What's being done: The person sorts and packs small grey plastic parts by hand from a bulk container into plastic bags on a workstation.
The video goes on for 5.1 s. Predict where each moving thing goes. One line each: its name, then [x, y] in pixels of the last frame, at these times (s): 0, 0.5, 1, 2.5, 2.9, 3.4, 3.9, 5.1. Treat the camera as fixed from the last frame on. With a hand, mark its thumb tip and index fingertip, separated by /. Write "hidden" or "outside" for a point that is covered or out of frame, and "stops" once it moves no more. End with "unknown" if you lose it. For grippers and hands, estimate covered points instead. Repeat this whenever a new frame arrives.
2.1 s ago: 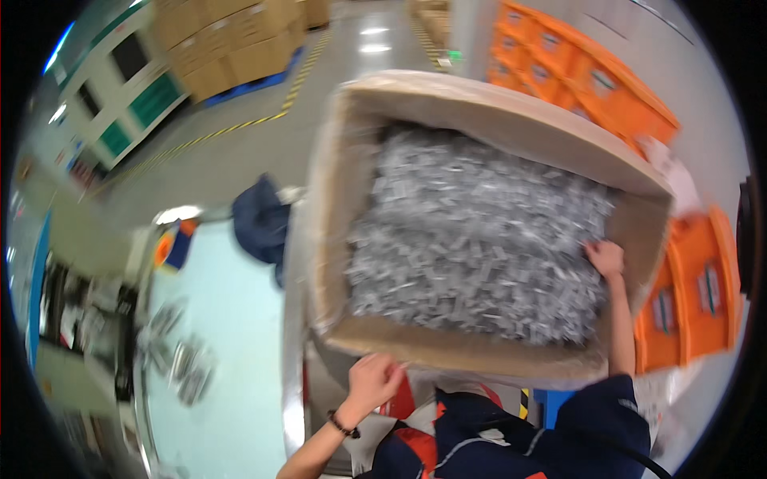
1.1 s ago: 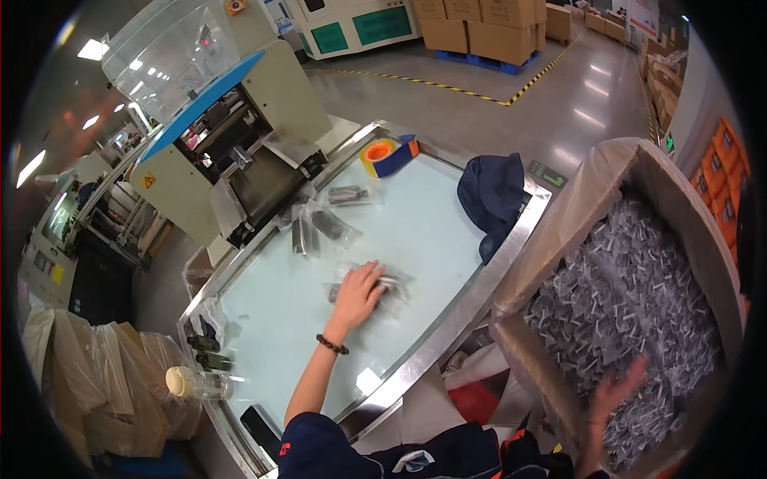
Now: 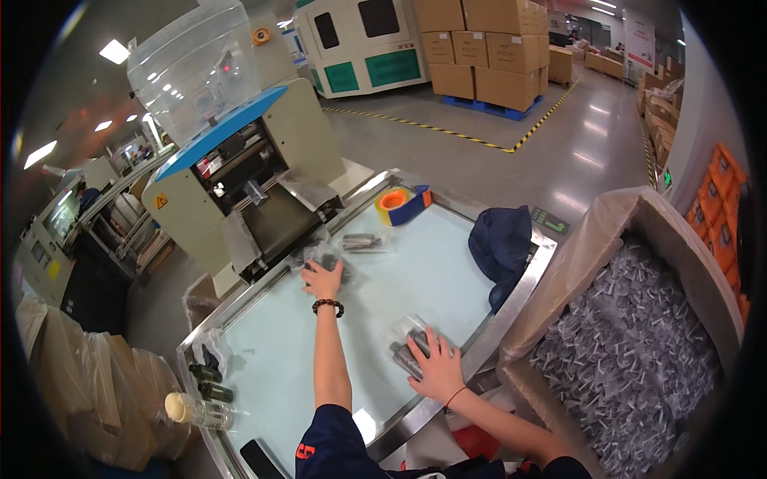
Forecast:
bagged dark bottle: [407, 358] [417, 355] [668, 380] hidden hidden hidden hidden hidden
bagged dark bottle: [422, 342] [430, 339] [685, 385] hidden hidden hidden hidden hidden
pair of bagged dark bottles: [320, 262] [356, 299] [453, 328] hidden hidden hidden hidden hidden
bagged dark bottle: [361, 242] [361, 242] [361, 242] [361, 242] [361, 242] [324, 242] [379, 304] [649, 338]
left hand: [342, 262]/[306, 260] [367, 322]/[338, 281] [441, 360]/[428, 305] [525, 371]/[538, 380] [388, 249]/[381, 226] [332, 255]/[315, 237] [383, 324]/[372, 286] [527, 413]/[536, 396]
right hand: [413, 377]/[410, 338] [414, 377]/[411, 336] [647, 410]/[674, 384] [675, 390]/[680, 387] [676, 392]/[681, 387] [679, 398]/[684, 396] [663, 396]/[677, 388] [637, 356]/[650, 328]

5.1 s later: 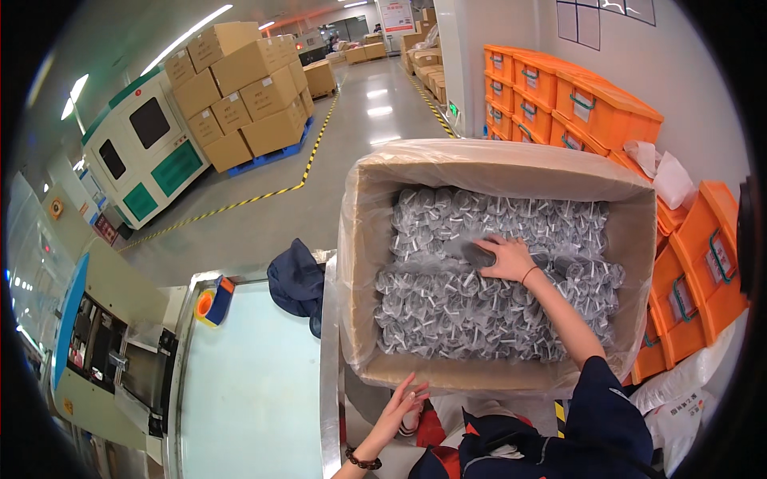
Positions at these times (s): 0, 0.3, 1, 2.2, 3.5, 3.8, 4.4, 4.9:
bagged dark bottle: [478, 253] [495, 265] [507, 262] hidden hidden hidden hidden hidden
left hand: [412, 394]/[414, 374] [412, 395]/[413, 376] [421, 401]/[421, 381] [404, 406]/[410, 388] [410, 407]/[415, 395] [407, 406]/[413, 394] [411, 407]/[417, 395] [421, 405]/[420, 393]
right hand: [484, 272]/[478, 242] [500, 267]/[502, 257] [502, 270]/[511, 264] [443, 348]/[431, 330] [447, 343]/[434, 330] [447, 343]/[434, 329] unknown

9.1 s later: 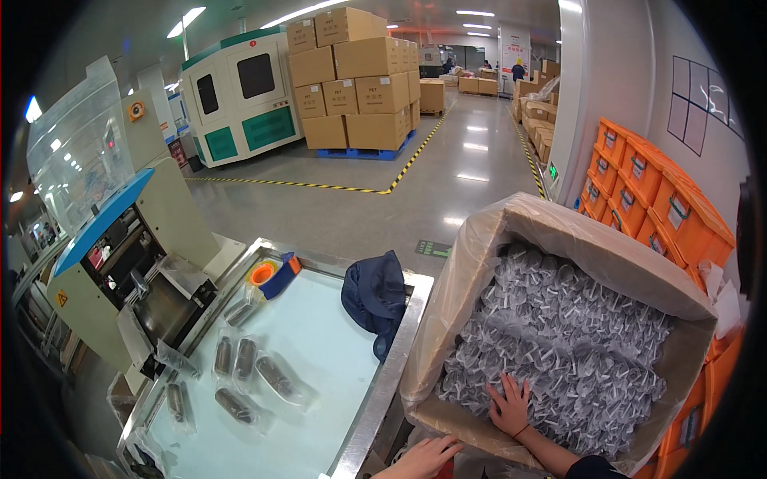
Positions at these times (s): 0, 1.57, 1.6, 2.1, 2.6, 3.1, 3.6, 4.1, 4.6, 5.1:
bagged dark bottle: [234, 406] [234, 406] [234, 406] [234, 406] [234, 406] [233, 395] [244, 419] [284, 402] [294, 400] [277, 420]
bagged dark bottle: [274, 377] [274, 377] [274, 377] [277, 374] [350, 402] [348, 401] [363, 380] [363, 380] [343, 371] [323, 387]
bagged dark bottle: [244, 358] [244, 358] [244, 358] [254, 350] [325, 402] [325, 401] [337, 350] [337, 347] [335, 354] [323, 367]
bagged dark bottle: [223, 357] [223, 357] [223, 357] [231, 352] [261, 404] [260, 431] [260, 431] [260, 431] [291, 429] [290, 435]

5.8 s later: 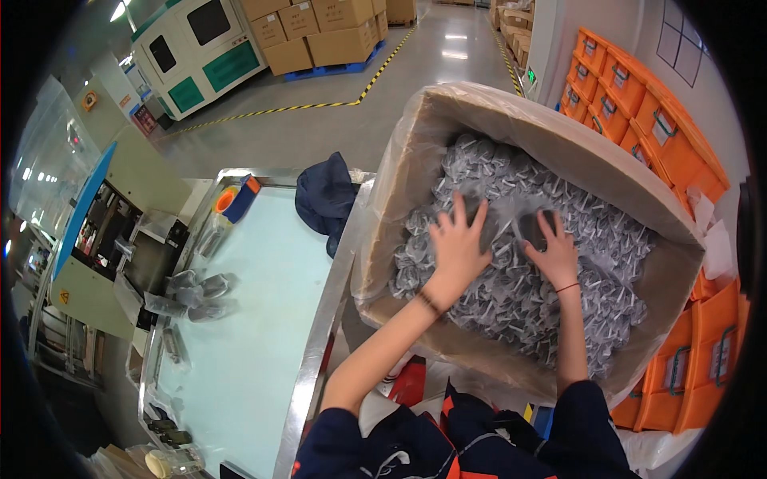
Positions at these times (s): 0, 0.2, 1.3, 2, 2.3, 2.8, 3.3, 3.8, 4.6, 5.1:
bagged dark bottle: [465, 218] [480, 219] hidden hidden hidden hidden hidden hidden hidden hidden
bagged dark bottle: [482, 225] [498, 223] hidden hidden hidden hidden hidden hidden hidden hidden
bagged dark bottle: [215, 286] [215, 286] [215, 286] [255, 298] [293, 344] stops
bagged dark bottle: [209, 311] [209, 311] [209, 311] [231, 327] [261, 359] [260, 368] [261, 365] [242, 318] [283, 308] [394, 292]
bagged dark bottle: hidden hidden hidden [209, 295] [234, 336] [238, 349] [238, 349] [255, 338] [269, 339] [272, 311]
bagged dark bottle: hidden hidden hidden [215, 273] [254, 302] [249, 298] [256, 307] [272, 282] [277, 291] [401, 279]
bagged dark bottle: hidden hidden hidden [185, 330] [185, 330] [185, 330] [185, 330] [185, 330] [226, 355] [249, 304]
left hand: [483, 252]/[483, 204] [509, 230]/[501, 210] [193, 287]/[180, 282] [248, 285]/[241, 282] [273, 349]/[252, 329] [264, 399]/[240, 375] [265, 369]/[235, 359] [254, 343]/[250, 304] [260, 353]/[233, 340] [281, 314]/[252, 283]
right hand: [528, 244]/[541, 211] [523, 240]/[526, 224] [509, 273]/[510, 250] [509, 274]/[513, 251] [358, 316]/[338, 293] [254, 321]/[251, 304] [261, 323]/[252, 312] [286, 290]/[270, 274] [296, 325]/[270, 294] [402, 321]/[393, 272]

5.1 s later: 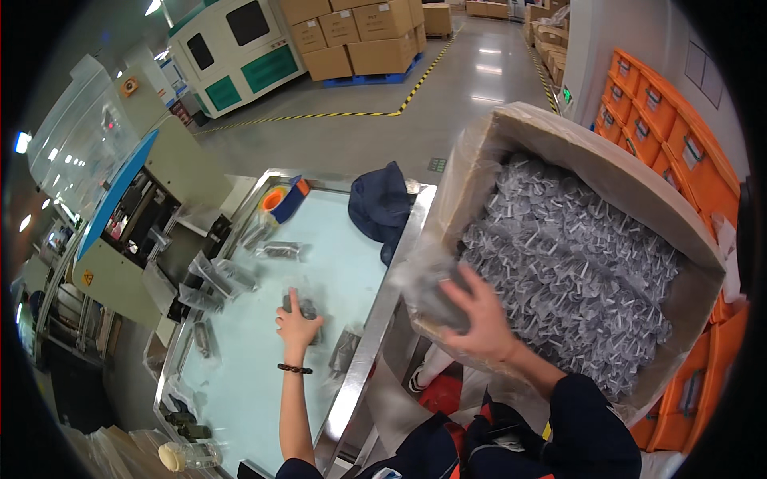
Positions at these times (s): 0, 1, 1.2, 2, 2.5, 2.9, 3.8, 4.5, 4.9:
bagged dark bottle: [344, 351] [344, 351] [344, 351] [341, 355] [346, 356] [340, 357] [352, 301] [311, 327] [343, 310]
bagged dark bottle: [439, 304] [544, 249] [522, 221] hidden hidden hidden hidden hidden hidden
bagged dark bottle: [309, 319] [486, 223] [493, 223] hidden hidden hidden hidden hidden hidden
bagged dark bottle: [453, 291] [560, 242] [531, 223] hidden hidden hidden hidden hidden hidden
bagged dark bottle: hidden [206, 302] [206, 302] [206, 302] [206, 302] [230, 334] [313, 339] [301, 338] [333, 328]
bagged dark bottle: [280, 250] [280, 250] [280, 250] [280, 250] [280, 250] [280, 250] [285, 251] [273, 262] [255, 275]
left hand: [318, 322]/[290, 290] [489, 220]/[484, 220] [499, 224]/[491, 218] [340, 364]/[332, 347] [298, 340]/[279, 318] [269, 341]/[249, 324] [282, 248]/[258, 247] [293, 266]/[260, 254] [267, 279]/[241, 272]
right hand: [449, 332]/[445, 284] [551, 275]/[562, 235] [522, 234]/[529, 209] [484, 194]/[491, 194] [452, 300]/[447, 278] [332, 355]/[316, 347] [359, 320]/[337, 298] [310, 362]/[295, 325] [349, 346]/[329, 304]

